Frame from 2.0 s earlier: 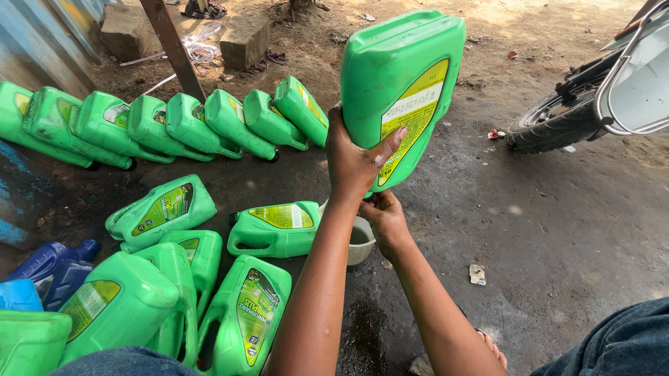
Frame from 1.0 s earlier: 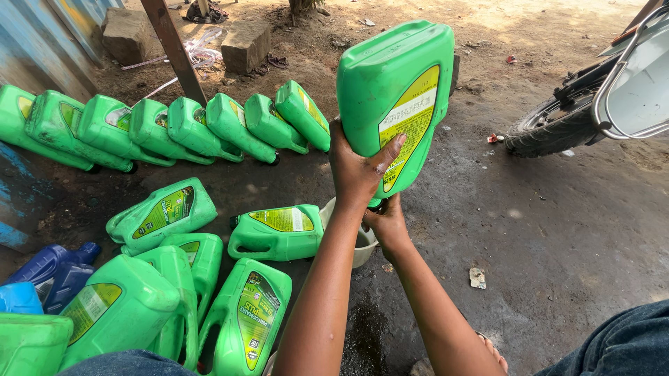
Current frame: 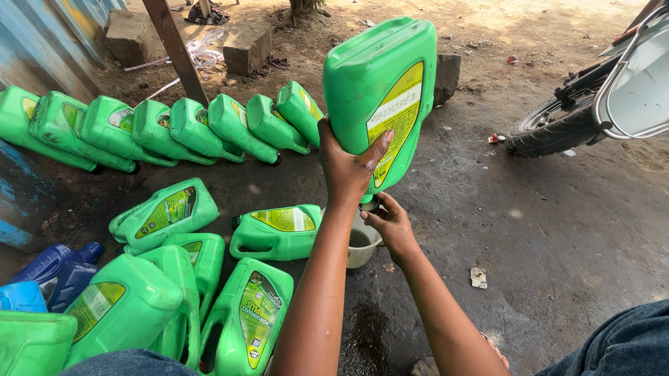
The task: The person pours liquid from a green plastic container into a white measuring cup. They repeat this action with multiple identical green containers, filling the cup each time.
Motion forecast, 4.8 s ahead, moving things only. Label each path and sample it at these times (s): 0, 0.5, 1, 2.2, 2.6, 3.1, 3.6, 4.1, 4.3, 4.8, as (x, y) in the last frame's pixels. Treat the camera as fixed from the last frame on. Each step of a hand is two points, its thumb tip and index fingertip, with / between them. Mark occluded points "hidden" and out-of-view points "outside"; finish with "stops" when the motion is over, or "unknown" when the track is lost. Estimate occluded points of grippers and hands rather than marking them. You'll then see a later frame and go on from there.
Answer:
green plastic oil jug: (380, 102) (359, 129) (316, 172) (323, 177) (321, 176) (321, 176) (318, 173) stops
black screw cap: (369, 206) (380, 221) stops
left hand: (390, 133)/(351, 118) (373, 159)/(334, 139) (330, 197)/(306, 179) (338, 206)/(316, 186) (337, 205)/(314, 186) (338, 205)/(314, 185) (334, 203)/(313, 183) (334, 202)/(314, 183) (332, 201)/(312, 183) (329, 200)/(301, 181)
right hand: (363, 215)/(368, 196) (373, 232)/(380, 208) (372, 234)/(380, 213) (379, 237)/(377, 213) (379, 237)/(376, 213) (378, 237)/(376, 214) (379, 237)/(377, 214) (378, 236)/(377, 213) stops

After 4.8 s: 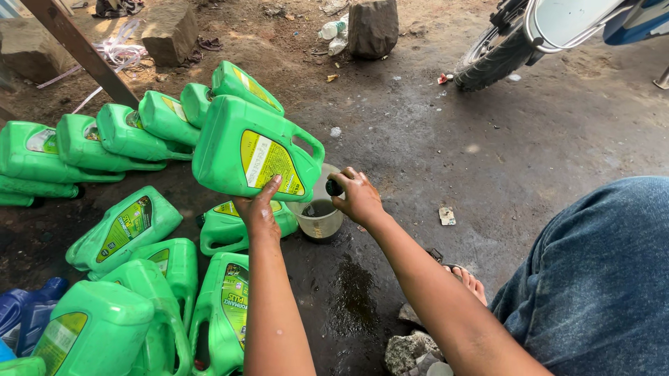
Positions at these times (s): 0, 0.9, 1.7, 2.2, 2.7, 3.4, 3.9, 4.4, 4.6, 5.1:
green plastic oil jug: (257, 150) (254, 150) (261, 150) (260, 151) (262, 147) (254, 148) (265, 137) (256, 141) (266, 142) (248, 146)
left hand: (277, 180)/(245, 166) (279, 180)/(249, 163) (285, 179)/(261, 165) (283, 176)/(251, 163) (287, 177)/(259, 160) (273, 181)/(243, 168) (286, 177)/(263, 159) (279, 176)/(255, 160) (286, 178)/(261, 161) (274, 176)/(248, 158)

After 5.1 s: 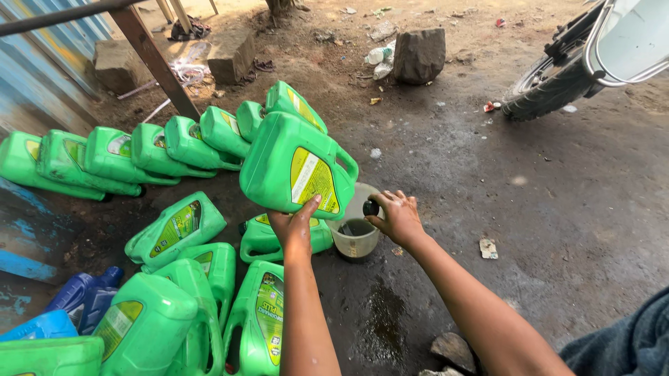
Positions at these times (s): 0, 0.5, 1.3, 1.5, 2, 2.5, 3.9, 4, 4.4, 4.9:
green plastic oil jug: (298, 167) (303, 165) (297, 164) (298, 164) (299, 165) (297, 164) (336, 153) (343, 158) (358, 162) (346, 165)
black screw cap: (371, 208) (365, 206) (376, 211) (377, 204) (374, 207) (396, 180) (418, 267) stops
left hand: (320, 196)/(296, 178) (325, 199)/(302, 182) (323, 199)/(300, 184) (323, 200)/(299, 184) (324, 199)/(298, 186) (321, 199)/(295, 183) (331, 183)/(312, 153) (333, 183)/(306, 153) (329, 213)/(322, 199) (324, 210)/(325, 200)
right hand: (370, 221)/(374, 199) (373, 214)/(362, 195) (389, 214)/(370, 203) (387, 207)/(372, 197) (382, 215)/(370, 198) (397, 191)/(398, 169) (374, 174)/(377, 186) (375, 175)/(377, 186) (379, 168)/(378, 184) (372, 181)/(374, 202)

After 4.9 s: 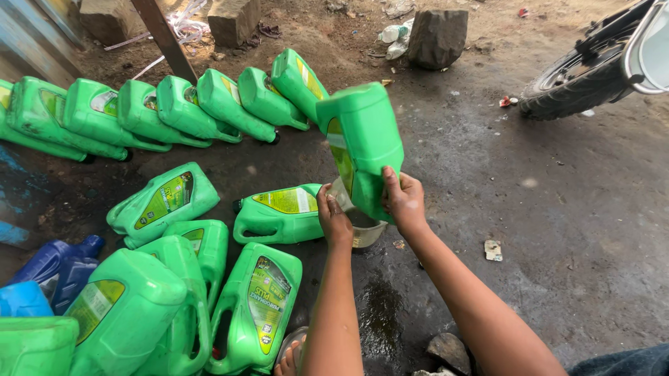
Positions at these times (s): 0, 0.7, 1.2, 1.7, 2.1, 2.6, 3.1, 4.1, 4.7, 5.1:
green plastic oil jug: (362, 149) (351, 142) (373, 113) (357, 139) (364, 126) (355, 150) (369, 125) (359, 154) (366, 153) (359, 138)
right hand: (390, 170)/(388, 193) (375, 162)/(377, 185) (385, 154)/(383, 176) (376, 158)/(376, 182) (379, 156)/(376, 179) (374, 163)/(374, 184) (379, 160)/(378, 182) (381, 160)/(381, 186) (389, 151)/(387, 179) (382, 154)/(379, 179)

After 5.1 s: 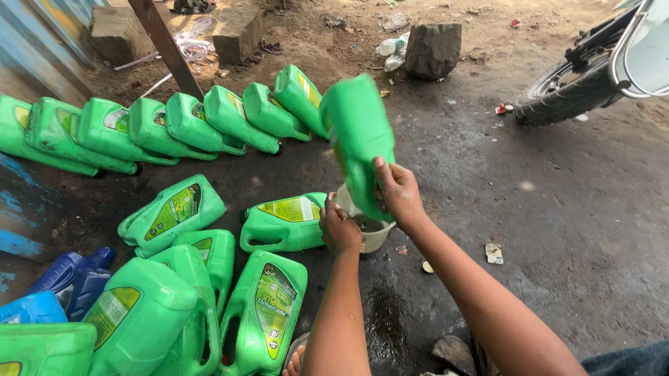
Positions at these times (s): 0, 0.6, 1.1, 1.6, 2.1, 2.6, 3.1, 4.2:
green plastic oil jug: (359, 143) (365, 147) (362, 148) (364, 144) (371, 128) (361, 153) (374, 128) (376, 130)
right hand: (381, 158)/(379, 181) (380, 161)/(379, 186) (386, 155)/(382, 182) (378, 180)/(379, 200) (388, 166)/(384, 184) (385, 166)/(382, 191) (392, 162)/(386, 186) (398, 166)/(390, 193)

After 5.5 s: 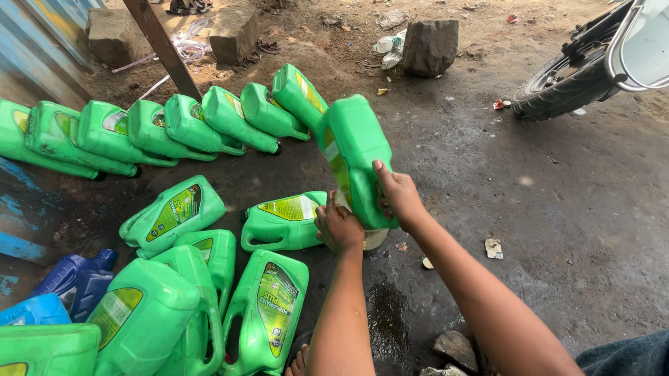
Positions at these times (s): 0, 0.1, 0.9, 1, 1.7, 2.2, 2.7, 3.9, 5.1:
green plastic oil jug: (355, 160) (361, 144) (357, 164) (361, 150) (366, 137) (358, 162) (395, 118) (371, 133) (363, 154)
right hand: (380, 162)/(382, 190) (380, 163)/(382, 190) (387, 168)/(386, 193) (388, 167)/(388, 191) (397, 159)/(390, 187) (396, 163)/(391, 192) (408, 163)/(394, 187) (396, 156)/(391, 183) (389, 163)/(388, 191)

